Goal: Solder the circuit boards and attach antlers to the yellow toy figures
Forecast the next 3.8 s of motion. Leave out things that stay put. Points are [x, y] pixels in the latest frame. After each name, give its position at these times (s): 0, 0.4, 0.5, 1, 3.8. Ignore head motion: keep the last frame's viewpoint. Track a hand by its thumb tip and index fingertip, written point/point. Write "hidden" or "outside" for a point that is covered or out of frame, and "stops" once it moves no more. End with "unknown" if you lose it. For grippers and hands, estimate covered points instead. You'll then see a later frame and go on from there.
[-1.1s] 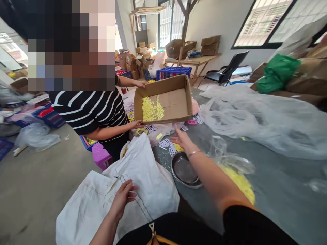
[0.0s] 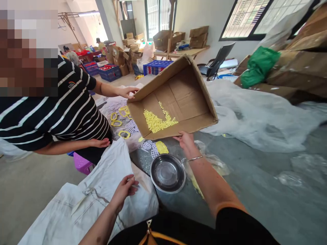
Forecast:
open cardboard box: [171, 101] [182, 109] [191, 113] [218, 125] outside
pile of small yellow plastic pieces: [157, 122] [161, 137] [160, 146] [166, 160] [258, 227]
left hand: [134, 178]/[134, 177] [136, 167]/[130, 160] [139, 167]/[133, 158] [157, 187]/[153, 171] [236, 230]/[229, 217]
right hand: [178, 133]/[179, 126] [190, 155]/[193, 148] [199, 169]/[202, 162] [228, 189]/[226, 183] outside

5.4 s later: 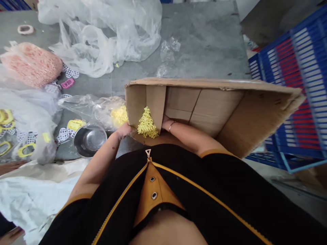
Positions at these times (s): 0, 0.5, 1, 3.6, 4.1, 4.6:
open cardboard box: hidden [209, 112] [196, 102] [91, 77] [83, 72] [53, 84]
pile of small yellow plastic pieces: hidden [148, 125] [149, 126] [96, 151] stops

